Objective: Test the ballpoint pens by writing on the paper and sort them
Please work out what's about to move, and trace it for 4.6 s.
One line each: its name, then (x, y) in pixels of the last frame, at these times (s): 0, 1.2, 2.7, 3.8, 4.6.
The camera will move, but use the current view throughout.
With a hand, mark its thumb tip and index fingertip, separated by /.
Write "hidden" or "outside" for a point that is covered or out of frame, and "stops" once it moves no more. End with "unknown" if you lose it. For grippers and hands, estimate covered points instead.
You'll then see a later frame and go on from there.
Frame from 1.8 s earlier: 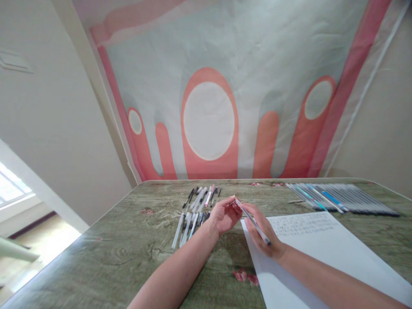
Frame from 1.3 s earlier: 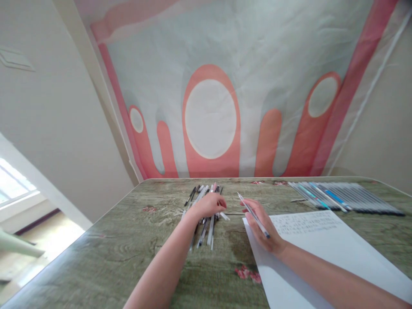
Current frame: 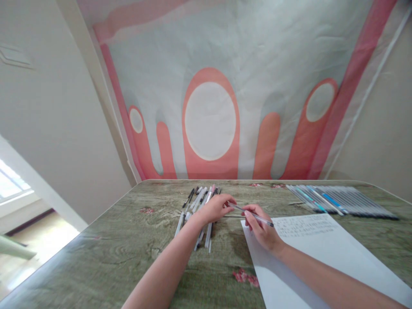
clear pen with dark end: (256, 216) (247, 215) (276, 189) hidden (291, 194)
small translucent pen cap: (232, 205) (233, 207) (265, 183) hidden hidden
left hand: (234, 209)/(237, 205) (240, 215)/(234, 209) (231, 202)/(232, 192) (206, 218)/(206, 219) (215, 232)/(214, 229)
right hand: (247, 214)/(244, 211) (248, 213)/(243, 215) (285, 196)/(285, 197) unknown

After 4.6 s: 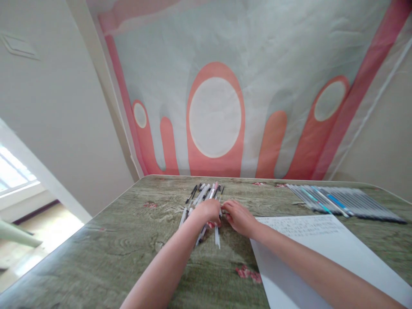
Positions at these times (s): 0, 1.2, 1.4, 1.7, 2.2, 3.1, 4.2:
translucent white pen barrel: (217, 232) (229, 229) (229, 228) (234, 208) (235, 197) (210, 185) (228, 193)
thin black ink refill: hidden (244, 215) (244, 214) (245, 210) (238, 196) (235, 196) hidden
left hand: (218, 228)/(217, 225) (231, 227)/(228, 227) (233, 226)/(228, 221) (236, 209)/(232, 212) (235, 194)/(234, 195) (211, 184)/(212, 185) (226, 190)/(228, 192)
right hand: (229, 216)/(221, 212) (242, 216)/(239, 216) (241, 216)/(239, 216) (242, 212)/(239, 208) (244, 209)/(240, 201) (250, 206)/(243, 201) (239, 217)/(234, 215)

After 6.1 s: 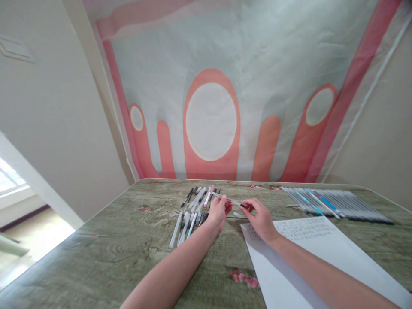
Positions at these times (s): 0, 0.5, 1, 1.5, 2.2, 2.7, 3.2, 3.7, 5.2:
translucent white pen barrel: (228, 199) (229, 199) (231, 199) (229, 198) (227, 198) (227, 197) (228, 198) (229, 198) (239, 200)
left hand: (226, 195)/(226, 200) (227, 194)/(226, 198) (229, 195)/(228, 198) (228, 195)/(228, 197) (227, 195)/(226, 197) (226, 195)/(226, 196) (228, 196)/(227, 196) (229, 196)/(228, 196) (240, 196)/(241, 198)
right hand: (242, 208)/(243, 204) (242, 208)/(242, 208) (246, 206)/(246, 213) (245, 205)/(244, 210) (246, 204)/(244, 207) (245, 205)/(244, 205) (246, 204)/(245, 208) (247, 204)/(245, 209) (251, 197)/(246, 193)

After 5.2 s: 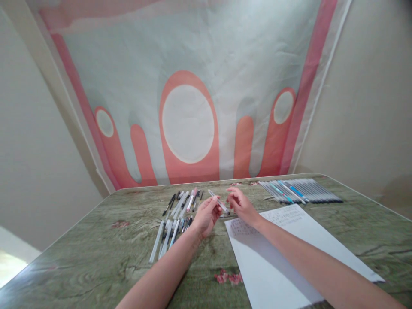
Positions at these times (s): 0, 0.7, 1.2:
translucent white pen barrel: (219, 202) (279, 192) (326, 210)
left hand: (219, 198)/(220, 199) (267, 282)/(275, 251) (263, 276)/(270, 252)
right hand: (230, 197)/(226, 194) (265, 193)/(263, 195) (309, 211)/(310, 216)

